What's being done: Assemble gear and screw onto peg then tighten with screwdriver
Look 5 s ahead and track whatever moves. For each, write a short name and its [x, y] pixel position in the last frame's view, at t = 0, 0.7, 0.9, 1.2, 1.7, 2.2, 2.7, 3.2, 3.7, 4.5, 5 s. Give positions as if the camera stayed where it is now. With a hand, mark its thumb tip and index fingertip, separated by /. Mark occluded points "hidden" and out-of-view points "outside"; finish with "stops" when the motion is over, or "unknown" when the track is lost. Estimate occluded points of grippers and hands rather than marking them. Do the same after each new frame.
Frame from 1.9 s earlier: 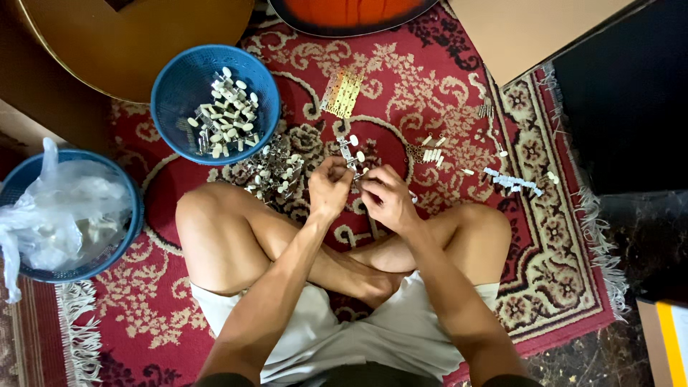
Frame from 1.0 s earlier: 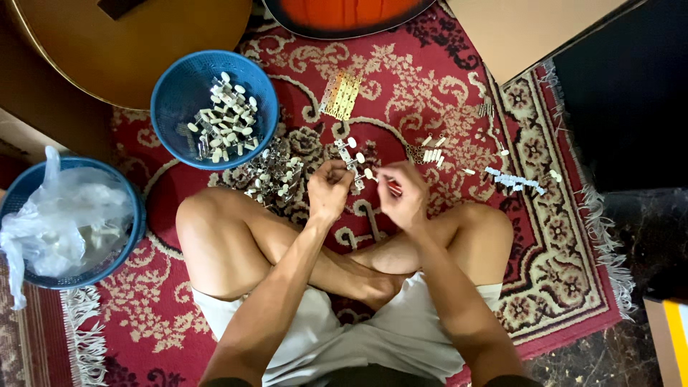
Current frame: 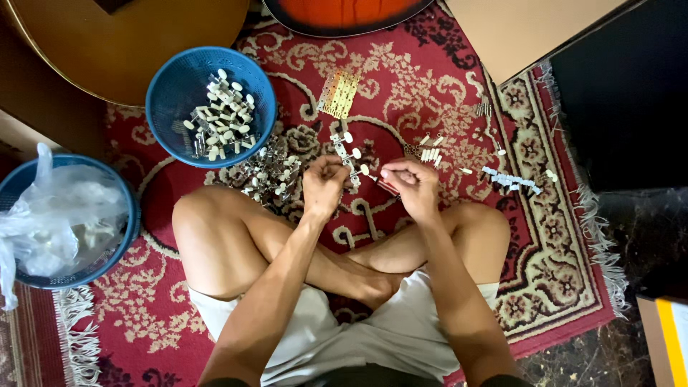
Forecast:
screwdriver with stars-and-stripes handle: [388, 188] hidden hidden hidden hidden hidden [386, 180] [396, 159] [377, 171] [372, 171] [367, 174]
right hand: [383, 175]/[385, 169] [362, 183]/[358, 182] [362, 182]/[358, 182] [361, 182]/[357, 181] [362, 182]/[360, 182] [362, 184]/[357, 185] [392, 195]/[398, 179] [399, 165]/[420, 135] [378, 177]/[392, 146] [374, 178]/[382, 148] [380, 177]/[376, 160]

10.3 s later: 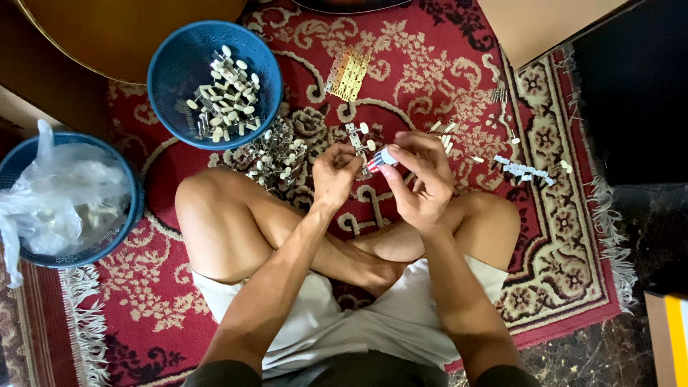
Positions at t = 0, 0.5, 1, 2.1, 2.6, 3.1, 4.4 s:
metal guitar tuner strip with three white pegs: [359, 149] [359, 150] [359, 151] [360, 152] [364, 157] [369, 154] [346, 170]
screwdriver with stars-and-stripes handle: [380, 161] [380, 162] [383, 160] [388, 169] [392, 186] [414, 184] [405, 177]
left hand: [360, 162]/[359, 155] [359, 160]/[359, 155] [359, 163]/[358, 155] [359, 164]/[358, 157] [362, 170]/[362, 162] [360, 164]/[365, 156] [344, 141]/[351, 155]
right hand: [388, 164]/[390, 149] [393, 168]/[387, 151] [385, 166]/[393, 151] [391, 174]/[405, 160] [391, 193]/[397, 177] [419, 198]/[415, 179] [408, 186]/[407, 169]

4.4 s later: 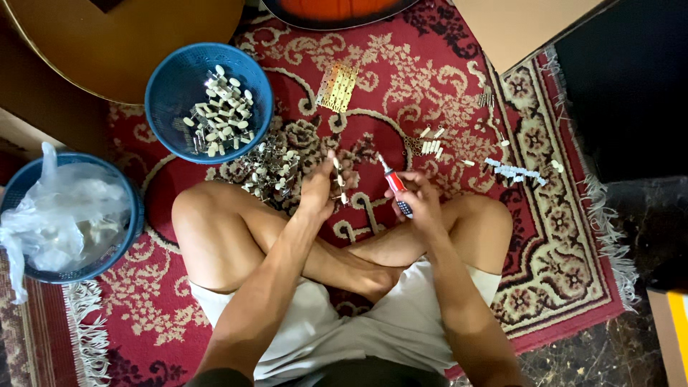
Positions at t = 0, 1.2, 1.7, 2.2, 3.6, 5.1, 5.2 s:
metal guitar tuner strip with three white pegs: [338, 178] [348, 183] [349, 182] [351, 181] stops
screwdriver with stars-and-stripes handle: [394, 184] [389, 192] [386, 191] [388, 195] [386, 195] [370, 199] [373, 201]
left hand: [333, 151]/[342, 164] [349, 152]/[352, 163] [353, 155]/[353, 160] [359, 160]/[359, 166] [364, 168]/[363, 159] [347, 159]/[368, 176] [348, 159]/[367, 177]
right hand: [398, 192]/[396, 175] [383, 196]/[386, 183] [383, 194]/[381, 185] [380, 200]/[383, 185] [382, 198]/[375, 185] [368, 203]/[360, 188] [367, 202]/[361, 187]

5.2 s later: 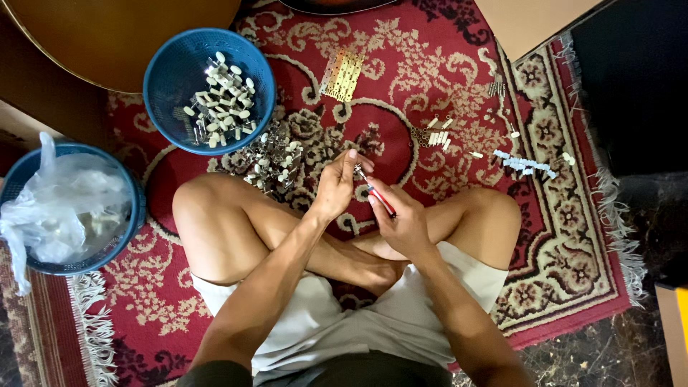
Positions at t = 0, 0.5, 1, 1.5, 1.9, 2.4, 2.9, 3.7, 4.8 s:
metal guitar tuner strip with three white pegs: [357, 171] [356, 170] [357, 170] [353, 169] [352, 170] [354, 172] [354, 171] [351, 160] [387, 163]
screwdriver with stars-and-stripes handle: [377, 196] [376, 195] [377, 196] [371, 194] [366, 194] [370, 197] [372, 195] [384, 183] [390, 183]
left hand: [352, 151]/[372, 170] [351, 152]/[372, 172] [352, 152]/[372, 171] [347, 145]/[370, 154] [344, 146]/[368, 163] [346, 149]/[368, 166] [349, 149]/[371, 166] [330, 140]/[338, 135] [365, 153]/[371, 140]
right hand: [371, 196]/[365, 180] [369, 197]/[364, 181] [371, 198]/[367, 182] [366, 197]/[358, 178] [365, 199]/[356, 180] [368, 198]/[358, 180] [368, 198]/[359, 181] [382, 192]/[385, 181] [412, 172]/[409, 173]

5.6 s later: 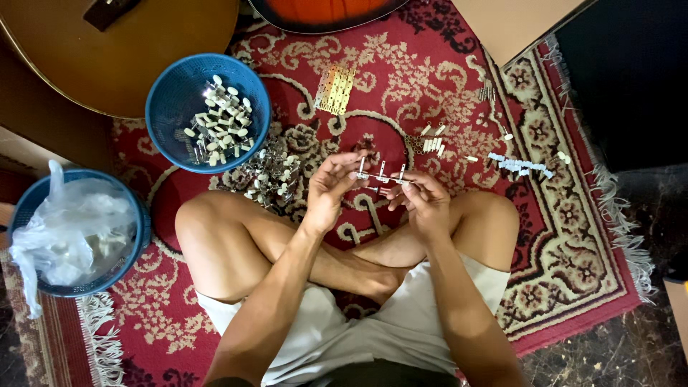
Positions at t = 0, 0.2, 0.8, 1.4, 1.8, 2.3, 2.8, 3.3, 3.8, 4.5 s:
metal guitar tuner strip with three white pegs: [381, 176] [378, 178] [370, 173] [358, 176] [353, 174] [351, 177] [351, 179] stops
screwdriver with stars-and-stripes handle: [385, 191] [385, 191] [383, 194] [381, 197] [381, 190] [388, 203] [385, 203] [382, 208] stops
left hand: [355, 173]/[357, 155] [354, 177]/[356, 156] [353, 169]/[356, 153] [362, 175]/[360, 151] [356, 178]/[351, 152] [351, 179]/[344, 152] [356, 183]/[349, 154] [333, 168]/[351, 158] [347, 166]/[354, 159] [347, 166]/[356, 164]
right hand: [407, 185]/[404, 177] [407, 185]/[404, 178] [385, 191]/[381, 193] [371, 201]/[373, 191] [377, 195]/[383, 188] [381, 209]/[372, 185] [380, 205]/[368, 185] [374, 208]/[363, 193] [374, 207]/[359, 194] [369, 207]/[361, 190]

